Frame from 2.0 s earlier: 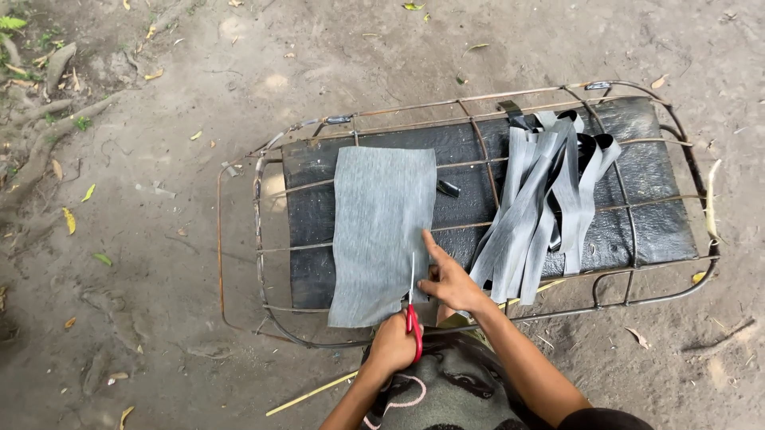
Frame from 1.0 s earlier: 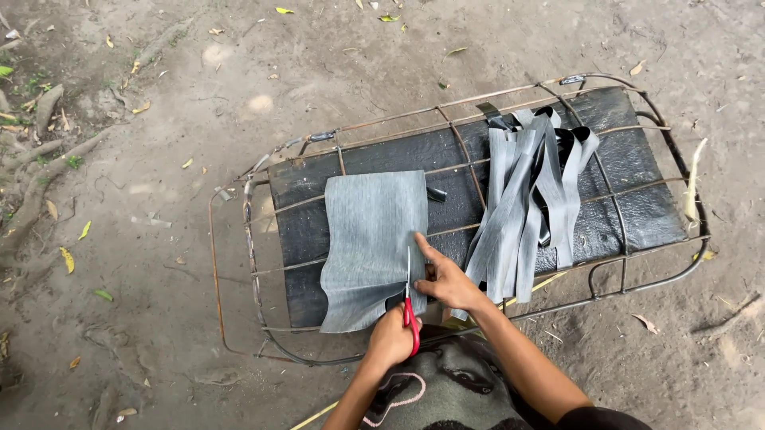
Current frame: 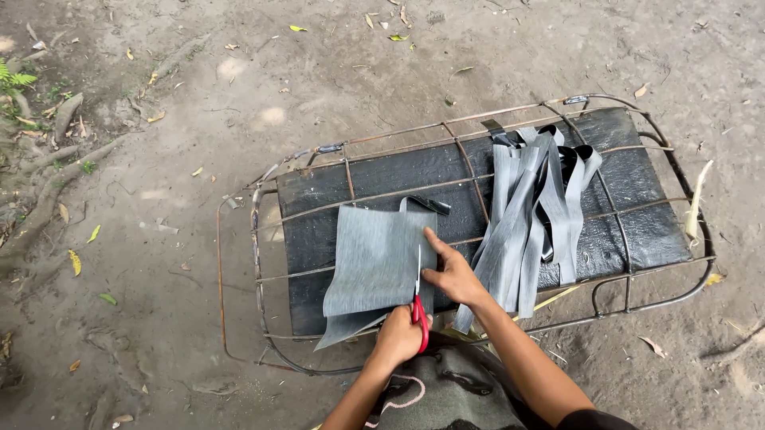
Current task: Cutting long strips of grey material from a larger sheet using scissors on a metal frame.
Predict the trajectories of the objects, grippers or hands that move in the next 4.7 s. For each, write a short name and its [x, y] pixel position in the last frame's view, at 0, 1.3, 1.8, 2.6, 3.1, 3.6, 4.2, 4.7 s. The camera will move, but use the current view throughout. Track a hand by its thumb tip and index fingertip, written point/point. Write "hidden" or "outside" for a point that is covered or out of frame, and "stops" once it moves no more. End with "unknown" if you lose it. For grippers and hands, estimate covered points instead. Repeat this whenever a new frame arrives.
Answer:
red-handled scissors: [417, 301] [418, 290] [417, 281] [422, 295] [373, 324] [394, 330] [403, 348] [416, 358]
grey sheet with glossy black back: [380, 269] [376, 275] [373, 270] [366, 282] [359, 281] [385, 245] [384, 237] [381, 237]
left hand: [428, 325]/[427, 329] [426, 311]/[424, 307] [431, 300]/[429, 304] [442, 316]/[440, 315] [397, 334]/[400, 329] [417, 347]/[414, 340] [418, 363]/[407, 372] [424, 381]/[417, 385]
right hand: [424, 272]/[427, 228] [429, 278]/[427, 229] [433, 282]/[424, 236] [438, 259]/[433, 236] [383, 303]/[376, 269] [404, 231]/[411, 179] [417, 294]/[415, 260] [417, 277]/[429, 252]

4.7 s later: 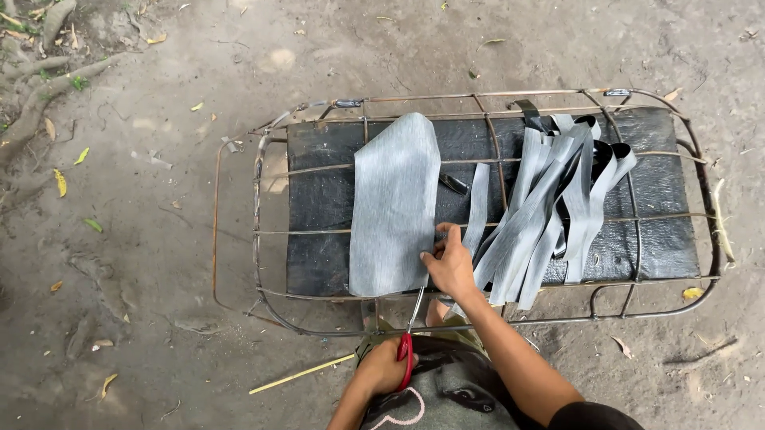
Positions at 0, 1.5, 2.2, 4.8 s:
red-handled scissors: [409, 334] [405, 316] [405, 299] [420, 285]
grey sheet with glossy black back: [394, 209] [394, 211] [390, 218] [439, 231]
left hand: [415, 357]/[407, 360] [416, 337]/[418, 336] [415, 325]/[418, 327] [425, 286]/[427, 293]
right hand: [423, 255]/[439, 231] [414, 278]/[413, 231] [415, 279]/[414, 230] [463, 273]/[457, 222]

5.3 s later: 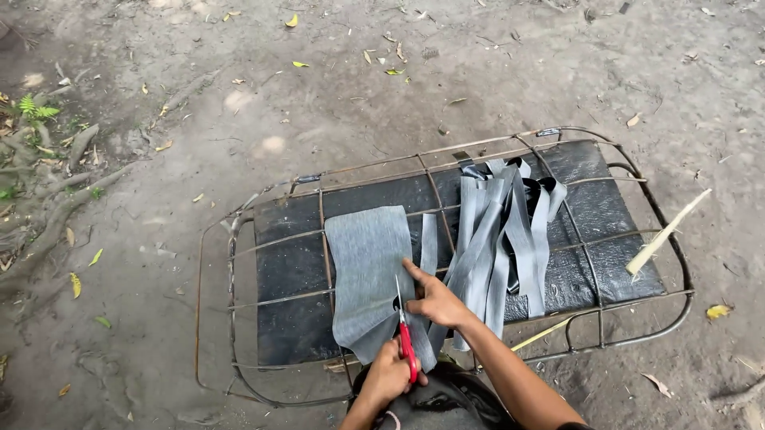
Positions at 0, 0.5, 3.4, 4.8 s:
red-handled scissors: [404, 327] [403, 320] [397, 305] hidden
grey sheet with glossy black back: [369, 277] [372, 280] [371, 294] [361, 292]
left hand: [417, 363]/[417, 349] [416, 357]/[415, 347] [410, 332]/[403, 318] unknown
right hand: [410, 310]/[404, 258] [403, 286]/[400, 253] [411, 299]/[404, 258] [409, 325]/[387, 287]

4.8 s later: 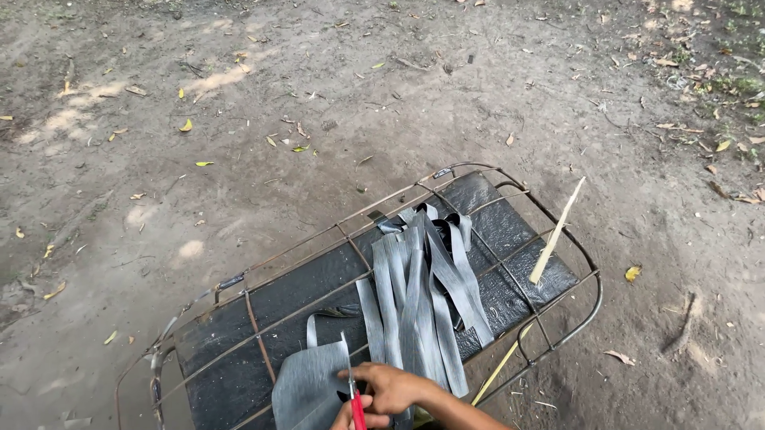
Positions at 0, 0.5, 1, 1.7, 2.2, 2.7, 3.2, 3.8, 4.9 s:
red-handled scissors: hidden [333, 404] [297, 417] [319, 414] [329, 413] [362, 420] [358, 404] [363, 406] [360, 397]
grey sheet with glossy black back: [311, 388] [305, 393] [312, 375] [315, 379] [317, 377] [334, 303] [331, 319] [338, 323] [327, 345]
right hand: [370, 405]/[338, 371] [347, 406]/[330, 415] [341, 386]/[345, 347] [333, 376]/[342, 360] [331, 349]/[340, 347] [359, 271]/[362, 278] [348, 292]/[356, 283] [359, 372]/[339, 317] [356, 373]/[340, 316]

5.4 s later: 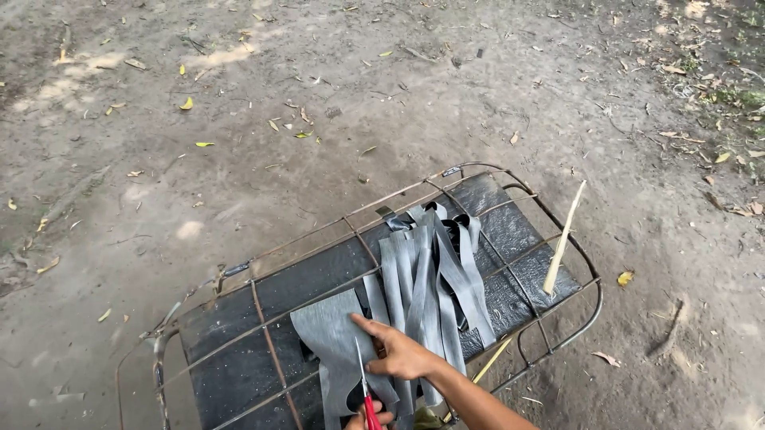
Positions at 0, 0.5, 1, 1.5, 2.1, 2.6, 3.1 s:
red-handled scissors: [367, 398] [360, 398] [350, 392] [357, 398] [357, 402] [353, 398] [357, 392]
grey sheet with glossy black back: [337, 343] [330, 349] [325, 354] [326, 362] [330, 369] [328, 374] [326, 380]
left hand: [368, 403]/[381, 400] [353, 402]/[372, 401] [370, 422]/[363, 399] outside/[370, 406] outside/[371, 416] outside outside/[370, 400]
right hand: [370, 369]/[353, 311] [358, 366]/[342, 326] [351, 375]/[334, 323] [355, 369]/[344, 310] [356, 359]/[349, 308] [360, 373]/[346, 323] [359, 368]/[349, 314]

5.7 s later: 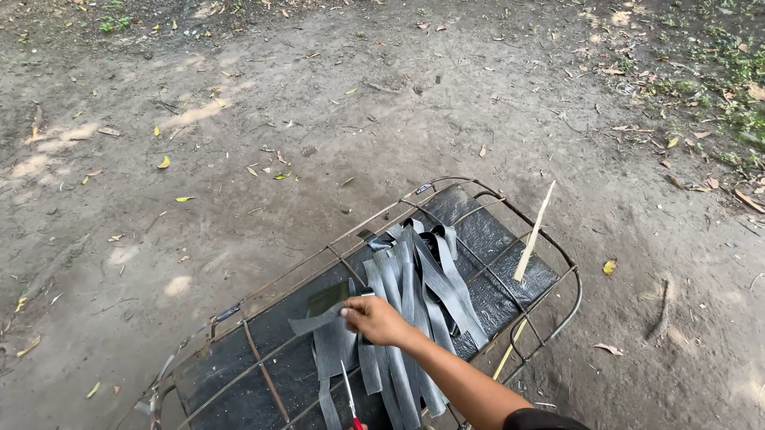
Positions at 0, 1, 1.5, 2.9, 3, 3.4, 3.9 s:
grey sheet with glossy black back: [331, 325] [314, 327] [311, 333] [323, 360] [324, 360] [333, 361] [327, 368]
right hand: [343, 312]/[341, 319] [329, 340]/[315, 299] [336, 345]/[322, 308] [349, 378]/[332, 317] [350, 383]/[333, 318] [349, 365]/[338, 330] [357, 387]/[333, 338]

